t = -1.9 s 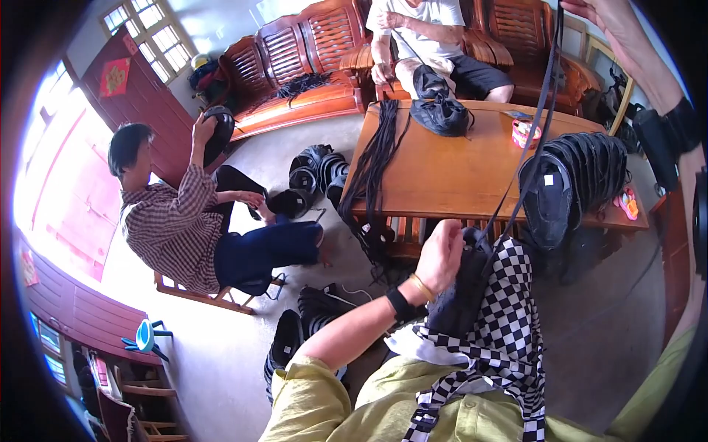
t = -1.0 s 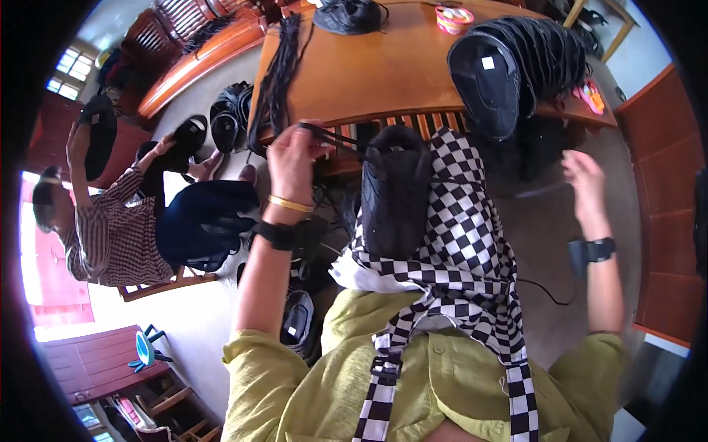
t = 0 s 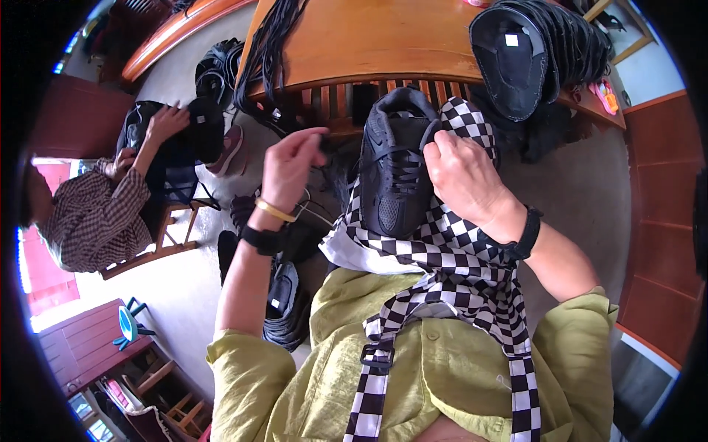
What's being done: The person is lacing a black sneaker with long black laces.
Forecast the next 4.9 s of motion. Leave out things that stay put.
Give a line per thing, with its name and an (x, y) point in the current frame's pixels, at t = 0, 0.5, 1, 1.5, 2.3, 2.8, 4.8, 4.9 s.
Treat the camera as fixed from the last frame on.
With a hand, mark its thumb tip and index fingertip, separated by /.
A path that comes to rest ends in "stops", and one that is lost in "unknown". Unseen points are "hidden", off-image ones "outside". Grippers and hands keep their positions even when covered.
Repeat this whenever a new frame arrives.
long black shoelace: (398, 166) (401, 164) (406, 161) (409, 158) (404, 149) (401, 160) (413, 156) (412, 152)
left hand: (317, 137)/(326, 133) (379, 149)/(377, 148) (378, 153)/(377, 146) (372, 148)/(375, 144) (389, 142)/(384, 129) (393, 144)/(397, 126) (286, 108)/(310, 106) (255, 103)/(277, 96)
right hand: (435, 160)/(438, 156) (441, 148)/(429, 132) (433, 148)/(436, 144) (411, 111)/(409, 113) (409, 136)/(402, 129) (413, 129)/(408, 124) (521, 137)/(514, 129) (471, 144)/(467, 136)

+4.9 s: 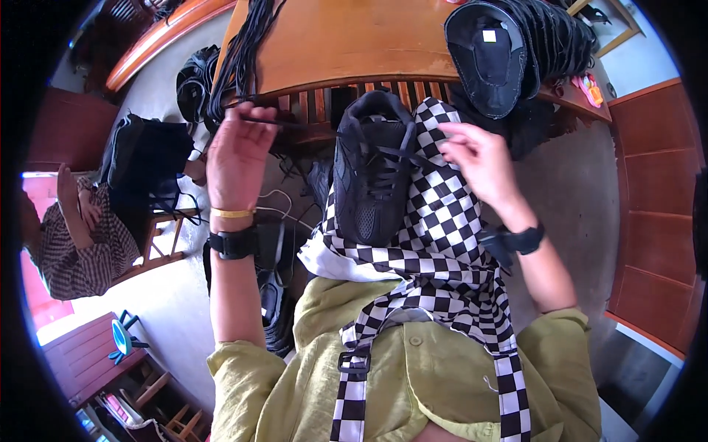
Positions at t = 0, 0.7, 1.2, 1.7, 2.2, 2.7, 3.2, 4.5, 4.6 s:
long black shoelace: (385, 157) (375, 155) (370, 162) (370, 161) (372, 158) (374, 155) (384, 156) (382, 161) (381, 163)
left hand: (225, 115)/(247, 108) (336, 144)/(339, 138) (342, 145)/(341, 140) (348, 148)/(344, 148) (357, 148)/(353, 143) (356, 143)/(363, 130) (382, 111)/(378, 109) (355, 158)/(349, 167) (352, 165)/(351, 172)
right hand: (447, 145)/(443, 136) (411, 150)/(404, 143) (418, 148)/(378, 147) (417, 152)/(382, 151) (414, 149)/(382, 149) (417, 146)/(417, 140) (399, 89)/(397, 92) (420, 169)/(423, 166) (424, 168)/(425, 167)

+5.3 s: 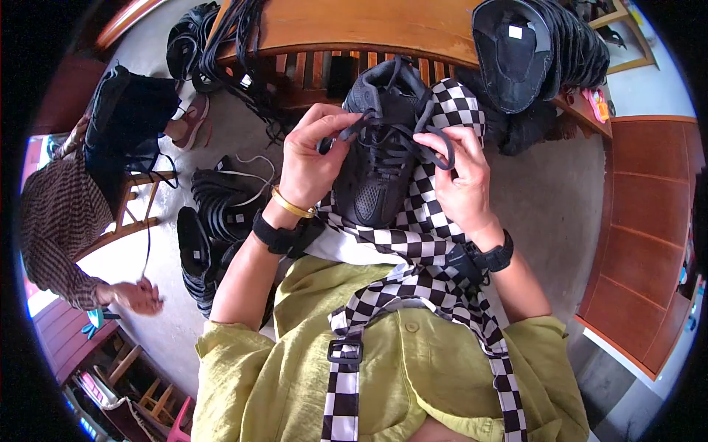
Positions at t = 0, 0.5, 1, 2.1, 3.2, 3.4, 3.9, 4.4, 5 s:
black sneaker upper: (382, 146) (383, 146) (382, 145) (400, 146) (394, 105) (382, 130) (410, 118) (382, 79) (427, 112)
long black shoelace: (389, 138) (394, 142) (390, 140) (410, 142) (411, 101) (399, 116) (438, 124) (410, 25) hidden
left hand: (345, 139)/(362, 118) (339, 140)/(344, 124) (334, 153)/(344, 135) (292, 173)/(289, 175) (399, 186)/(381, 152) (354, 119)/(347, 131) (394, 125)/(389, 83) (383, 81)/(385, 54) (444, 208)/(433, 206)
right hand: (443, 158)/(424, 136) (447, 158)/(447, 157) (453, 171)/(445, 156) (426, 84)/(429, 77) (425, 59)/(417, 51) (419, 63)/(410, 50) (463, 40)/(447, 22) (388, 148)/(432, 71) (462, 181)/(479, 126)

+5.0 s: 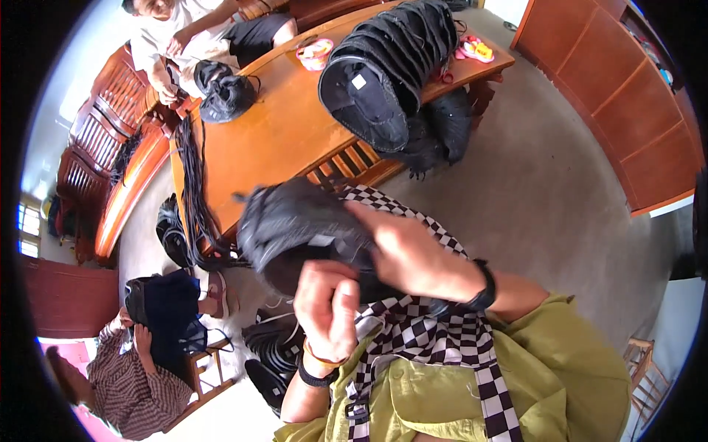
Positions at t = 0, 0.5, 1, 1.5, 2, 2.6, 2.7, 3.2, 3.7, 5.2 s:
black sneaker upper: (308, 234) (448, 192) (390, 185) (384, 184) (407, 174) (433, 127) (436, 125) hidden hidden hidden
unlaced black sneaker upper: hidden hidden hidden hidden hidden hidden hidden hidden (311, 396) (223, 343)
left hand: (353, 283)/(350, 286) (352, 300)/(346, 298) (372, 310)/(366, 301) (373, 312)/(367, 304) (372, 311)/(368, 305) (371, 312)/(368, 304) (370, 312)/(368, 303) (285, 348)/(284, 351) (302, 373)/(303, 376) (240, 330)/(230, 322)
right hand: (376, 246)/(355, 204) (459, 179)/(466, 179) (402, 175)/(408, 177) (393, 177)/(401, 178) (418, 158)/(421, 160) (438, 132)/(452, 115) (436, 136)/(451, 113) (417, 155)/(412, 146) (358, 244)/(349, 251) (264, 249)/(258, 229)

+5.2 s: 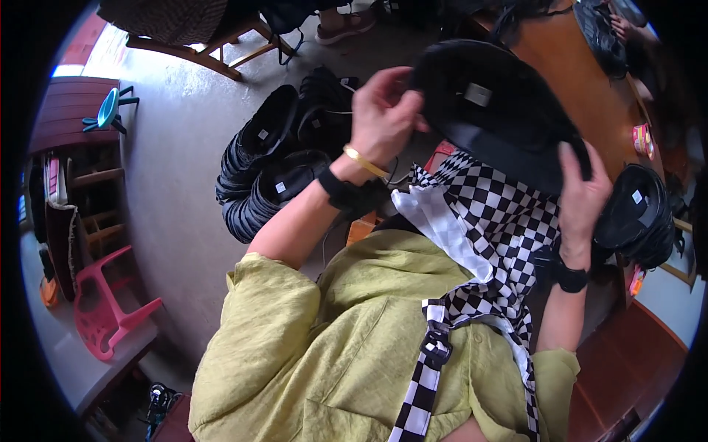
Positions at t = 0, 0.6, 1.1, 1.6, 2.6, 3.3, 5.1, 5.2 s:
unlaced black sneaker upper: (498, 110) (518, 163) (515, 167) (562, 148) (523, 182) (513, 178) (527, 179) (527, 179)
left hand: (420, 90)/(417, 70) (511, 144)/(501, 110) (526, 158)/(502, 98) (538, 86)/(550, 112) (467, 118)/(474, 124) (492, 64)/(481, 64) (503, 103)/(486, 81) (501, 102)/(483, 81)
right hand: (563, 144)/(572, 130) (502, 219)/(503, 194) (489, 232)/(495, 209) (603, 192)/(605, 161) (501, 239)/(505, 214) (489, 240)/(495, 215) (508, 168)/(507, 164) (505, 167)/(505, 164)

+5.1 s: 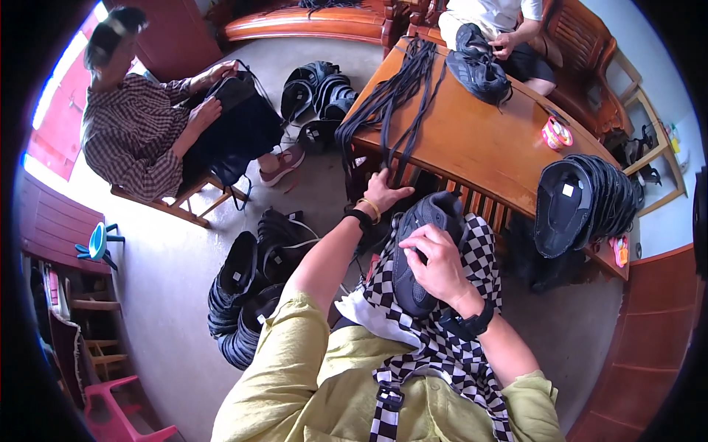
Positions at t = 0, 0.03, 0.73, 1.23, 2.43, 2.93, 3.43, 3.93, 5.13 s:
thick bunch of black laces: (398, 97) (398, 97) (396, 107) (435, 130) (546, 262) (533, 317) (478, 353) (434, 344) (412, 338)
thin bunch of black laces: hidden hidden hidden (410, 110) (410, 110) (410, 110) (410, 110) (410, 110) (428, 137)
left hand: (407, 190)/(391, 176) (405, 190)/(389, 177) (383, 167)/(375, 168) (438, 216)/(444, 199) (363, 289)/(365, 279) (321, 295)/(320, 294) (321, 328)/(315, 327) (302, 355)/(300, 355) (423, 196)/(418, 190)
right hand: (407, 251)/(405, 248) (405, 251)/(402, 249) (408, 250)/(404, 249) (447, 192)/(438, 173) (584, 234)/(581, 236) (634, 294)/(626, 288) (608, 379)/(607, 377) (547, 356)/(550, 351) (444, 207)/(436, 180)

